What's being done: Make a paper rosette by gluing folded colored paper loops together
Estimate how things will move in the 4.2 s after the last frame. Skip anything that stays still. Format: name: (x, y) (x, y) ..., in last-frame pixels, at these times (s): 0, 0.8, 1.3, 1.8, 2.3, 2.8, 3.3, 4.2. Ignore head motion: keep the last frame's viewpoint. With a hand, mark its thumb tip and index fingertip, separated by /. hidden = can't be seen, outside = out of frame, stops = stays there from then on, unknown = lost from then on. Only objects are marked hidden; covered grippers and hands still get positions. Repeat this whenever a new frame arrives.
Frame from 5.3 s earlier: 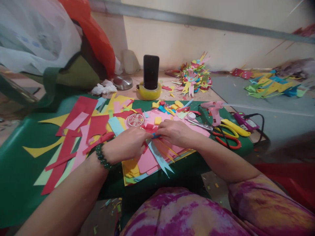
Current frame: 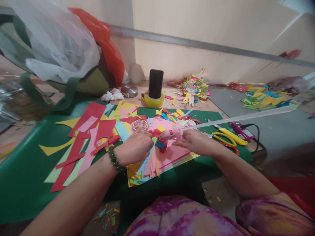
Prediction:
yellow folded paper loop: (161, 128) (161, 128) (161, 128) (161, 128) (160, 126) (160, 139) stops
pink hot glue gun: (172, 133) (228, 103) (212, 117) stops
left hand: (146, 149)/(147, 153) (146, 149)/(147, 153) (148, 149)/(147, 153) (149, 148)/(146, 151) (150, 149)/(147, 151) (148, 142)/(149, 148) (150, 143)/(155, 145) (149, 144)/(153, 146)
right hand: (171, 141)/(183, 146) (216, 110)/(218, 118) (208, 121)/(215, 129) (172, 114)/(175, 111) (162, 128)/(162, 123) (162, 141)/(161, 140) (162, 140)/(161, 140) (165, 139)/(159, 140)

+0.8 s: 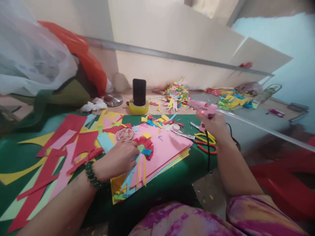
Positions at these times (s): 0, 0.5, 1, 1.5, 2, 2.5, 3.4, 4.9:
yellow folded paper loop: (147, 135) (147, 135) (147, 135) (146, 134) (145, 147) (147, 146) (146, 147) hidden
pink hot glue gun: (203, 108) (193, 120) stops
left hand: (132, 159)/(134, 163) (134, 159)/(134, 163) (135, 158)/(132, 162) (136, 159)/(133, 161) (134, 151)/(136, 158) (136, 152)/(142, 153) stops
right hand: (195, 114)/(197, 121) (190, 124)/(197, 131) (157, 121)/(160, 117) (148, 135)/(149, 130) (149, 148)/(148, 147) (149, 148)/(148, 148) (151, 146)/(146, 148) (146, 147)/(145, 147)

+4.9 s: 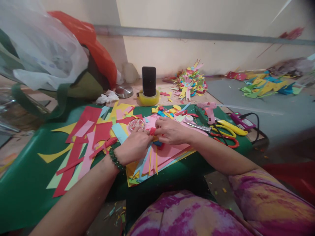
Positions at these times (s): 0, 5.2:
left hand: (147, 143)/(151, 143) (149, 153)/(143, 153)

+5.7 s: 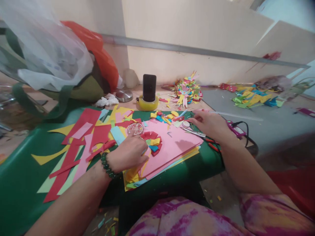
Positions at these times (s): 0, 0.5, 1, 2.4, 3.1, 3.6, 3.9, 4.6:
blue folded paper loop: (159, 119) (159, 119) (159, 119) (150, 138) (152, 138) stops
left hand: (146, 155)/(141, 158) (145, 155)/(141, 158) (146, 156)/(142, 157) (148, 157)/(143, 156) (147, 157)/(146, 154) stops
right hand: (189, 120)/(194, 123) (167, 118)/(167, 121) (161, 117)/(155, 117) (153, 137)/(153, 135) (154, 135)/(147, 135) (155, 137)/(153, 137) (156, 134)/(153, 134) (159, 137)/(150, 135)

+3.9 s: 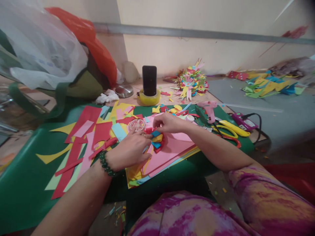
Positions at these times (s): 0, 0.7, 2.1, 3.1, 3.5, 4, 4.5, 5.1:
blue folded paper loop: (157, 145) (157, 145) (157, 145) (157, 146) (156, 145) (156, 145) (151, 150) (149, 149)
yellow folded paper loop: (158, 138) (157, 138) (158, 138) (157, 139) (158, 138) (157, 140) (156, 146) (156, 146)
blue folded paper loop: (156, 133) (155, 133) (156, 134) (154, 136) (155, 133) (155, 136) (158, 140) (158, 141)
left hand: (150, 154)/(148, 151) (150, 154)/(147, 150) (150, 151)/(149, 150) (152, 155)/(148, 151) (151, 161)/(148, 150) (150, 161)/(147, 152) (143, 150)/(145, 149) (141, 147)/(145, 152)
right hand: (158, 130)/(155, 130) (161, 133)/(152, 131) (164, 126)/(154, 133) (155, 133)/(153, 136) (159, 123)/(152, 130) (157, 132)/(155, 137) (161, 127)/(154, 126) (198, 129)/(209, 134)

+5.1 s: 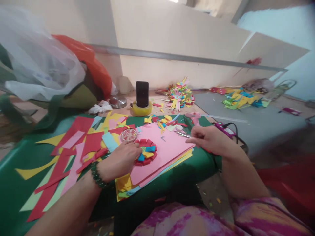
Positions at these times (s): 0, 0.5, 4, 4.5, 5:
pink hot glue gun: (194, 118) (195, 118) (167, 136) (159, 139) (164, 126)
right hand: (185, 138)/(195, 142) (191, 123)/(195, 126) (162, 142)/(168, 147) (156, 146)/(165, 146) (161, 131)/(165, 134)

